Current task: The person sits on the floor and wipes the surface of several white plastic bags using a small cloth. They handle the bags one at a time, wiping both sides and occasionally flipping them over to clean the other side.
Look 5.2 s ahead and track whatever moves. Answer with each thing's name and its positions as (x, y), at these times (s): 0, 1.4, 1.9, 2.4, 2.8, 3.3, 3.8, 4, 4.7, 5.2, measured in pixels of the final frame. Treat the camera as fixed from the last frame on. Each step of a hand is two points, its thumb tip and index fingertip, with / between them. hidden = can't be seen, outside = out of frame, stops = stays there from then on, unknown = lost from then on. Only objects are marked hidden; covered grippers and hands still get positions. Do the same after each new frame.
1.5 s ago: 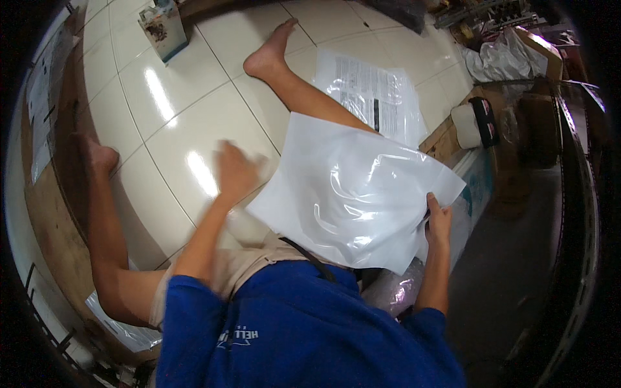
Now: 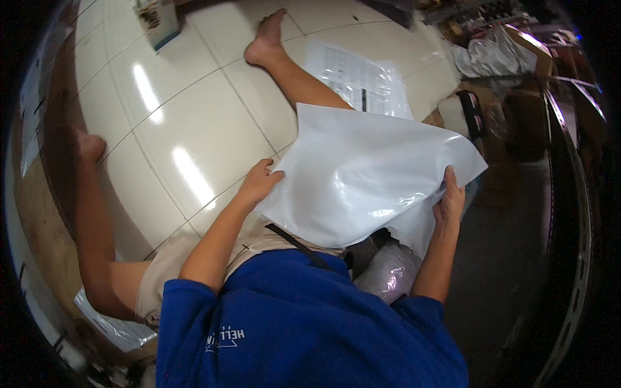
plain white plastic bag: (364, 175) (492, 251) (449, 224) (422, 211) (428, 218) stops
printed white plastic bag: (357, 85) (357, 85) (357, 85) (357, 85) (357, 85) (354, 85) (275, 133) (261, 132) (191, 139) (206, 144)
crumpled white wipe: hidden (261, 199) (261, 199) (261, 199) (261, 199) hidden hidden hidden hidden (267, 221)
left hand: (280, 170)/(272, 162) (202, 166)/(202, 162) (213, 192)/(213, 185) (214, 197)/(212, 188) (199, 183)/(196, 173) (209, 190)/(208, 179) (234, 162)/(230, 140) (205, 168)/(201, 142) (163, 175)/(143, 161) (209, 185)/(197, 156)
right hand: (448, 167)/(444, 160) (526, 270)/(529, 272) (449, 218)/(450, 216) (425, 206)/(431, 210) (363, 129)/(372, 119) (324, 107)/(328, 100) (266, 198)/(252, 191) (284, 189)/(278, 168) (314, 202)/(314, 185) (274, 139)/(272, 126)

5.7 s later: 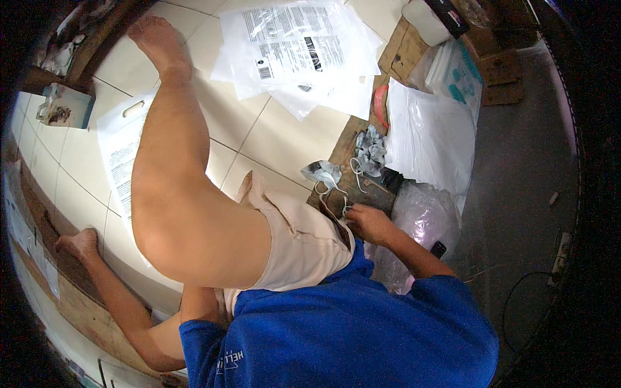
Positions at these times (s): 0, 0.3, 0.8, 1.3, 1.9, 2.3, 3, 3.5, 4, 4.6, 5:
printed white plastic bag: (121, 155) (125, 149) (156, 173) (143, 182) stops
small grey stained cloth: (322, 174) (322, 174) (347, 121) (208, 157) (181, 203) (190, 219) (191, 197) (198, 218) (187, 216) (201, 221) (209, 217)
left hand: (166, 32)/(162, 14) (177, 29)/(167, 15) (164, 192)/(152, 178) (185, 192)/(171, 172) (138, 219)/(151, 211) (130, 224)/(149, 219) (167, 242)/(163, 237) (169, 245)/(159, 238) (168, 239)/(172, 223) (183, 238)/(174, 224) (195, 241)/(177, 221)
right hand: (350, 225)/(347, 216) (353, 202)/(353, 191) (358, 111)/(353, 118) (197, 157)/(184, 140) (182, 224)/(164, 201) (200, 242)/(186, 236) (181, 210)/(165, 189) (186, 237)/(178, 222) (186, 240)/(186, 234) (192, 240)/(172, 218) (198, 227)/(192, 220)

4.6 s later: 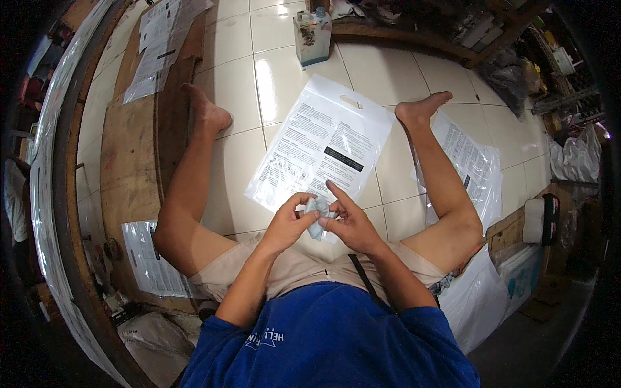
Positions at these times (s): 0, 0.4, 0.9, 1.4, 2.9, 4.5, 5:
printed white plastic bag: (321, 151) (321, 151) (321, 154) (301, 161) (312, 154) stops
small grey stained cloth: (317, 214) (323, 217) (388, 202) (404, 202) (372, 171) (348, 189) (349, 189)
stained rectangular solvent can: (312, 37) (312, 37) (312, 37) (312, 37) (318, 143) (303, 144) (303, 144)
left hand: (318, 213)/(316, 198) (320, 222)/(320, 198) (319, 211)/(325, 185) (341, 206)/(317, 183) (302, 157)/(306, 119) (335, 166)/(351, 147) (337, 162)/(343, 151)
right hand: (323, 220)/(321, 194) (330, 217)/(325, 208) (396, 195)/(394, 191) (413, 194)/(410, 189) (371, 173)/(373, 162) (349, 182)/(343, 172) (349, 182)/(343, 172)

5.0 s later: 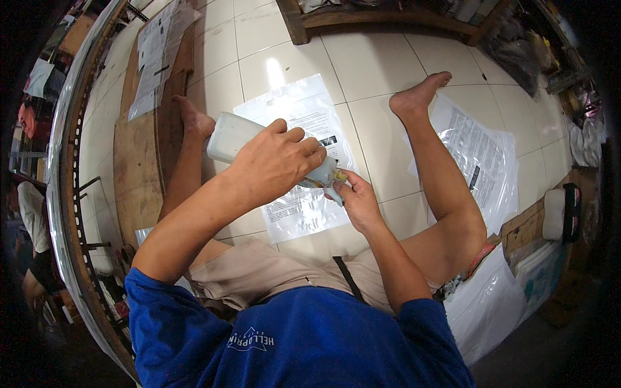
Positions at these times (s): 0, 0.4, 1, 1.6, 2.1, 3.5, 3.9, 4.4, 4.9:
small grey stained cloth: (336, 190) (336, 191) (340, 179) (380, 182) (375, 179) (332, 140) (345, 185) (349, 198) (340, 187)
stained rectangular solvent can: (269, 150) (268, 152) (292, 155) (296, 40) (294, 48) stops
left hand: (304, 166)/(311, 153) (300, 170)/(315, 150) (274, 165)/(280, 131) (286, 46)/(274, 34) (342, 209)/(346, 193) (358, 254)/(365, 232) stops
right hand: (335, 183)/(329, 172) (336, 183)/(329, 172) (347, 178)/(339, 166) (384, 183)/(380, 170) (373, 184)/(370, 171) (337, 149)/(331, 144) (354, 193)/(347, 187) (354, 192)/(348, 188) (341, 185)/(337, 182)

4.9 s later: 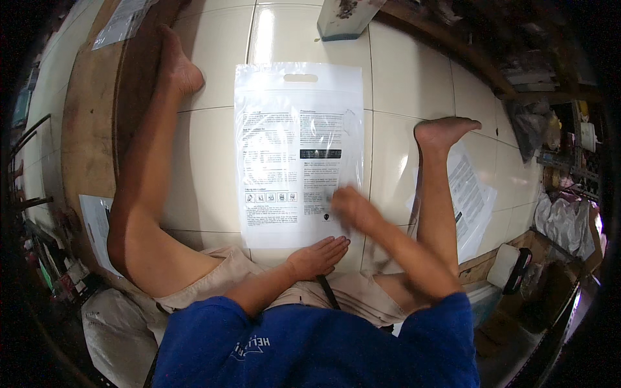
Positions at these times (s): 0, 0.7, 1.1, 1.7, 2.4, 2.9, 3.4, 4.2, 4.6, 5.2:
small grey stained cloth: (335, 199) (329, 210) (328, 158) (328, 157) (315, 229) (320, 153) (330, 105) (323, 197) (329, 111) (313, 113)
right hand: (337, 198)/(332, 192) (335, 211)/(328, 204) (336, 169)/(331, 161) (335, 171)/(329, 163) (322, 226)/(314, 218) (326, 164)/(320, 155) (335, 125)/(328, 112) (334, 197)/(327, 189) (332, 124)/(328, 114) (320, 124)/(315, 116)

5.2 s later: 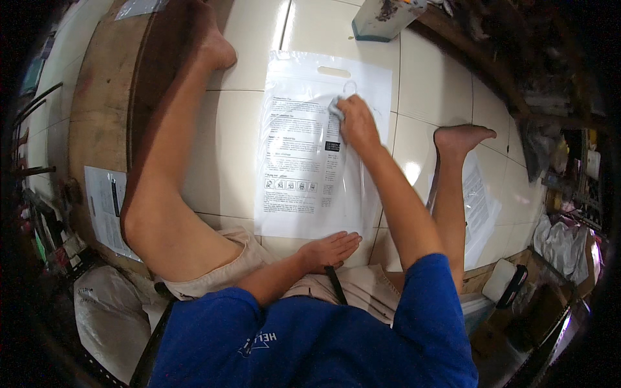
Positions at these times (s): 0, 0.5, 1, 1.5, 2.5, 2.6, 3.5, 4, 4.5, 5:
small grey stained cloth: (337, 107) (364, 164) (320, 204) (333, 130) (337, 111) (338, 107) (321, 164) (345, 148) (334, 105) (354, 159)
left hand: (341, 261)/(356, 244) (338, 257)/(346, 237) (319, 257)/(325, 232) (319, 257)/(327, 233) (318, 262)/(324, 238) (318, 262)/(324, 238) (317, 264)/(324, 240) (320, 258)/(327, 234) (320, 263)/(326, 238) (323, 261)/(322, 234)
right hand: (342, 118)/(338, 110) (370, 159)/(363, 151) (330, 212)/(321, 202) (344, 145)/(335, 133) (343, 126)/(338, 115) (343, 122)/(338, 111) (328, 174)/(323, 165) (343, 148)/(343, 140) (339, 113)/(336, 106) (360, 154)/(354, 145)

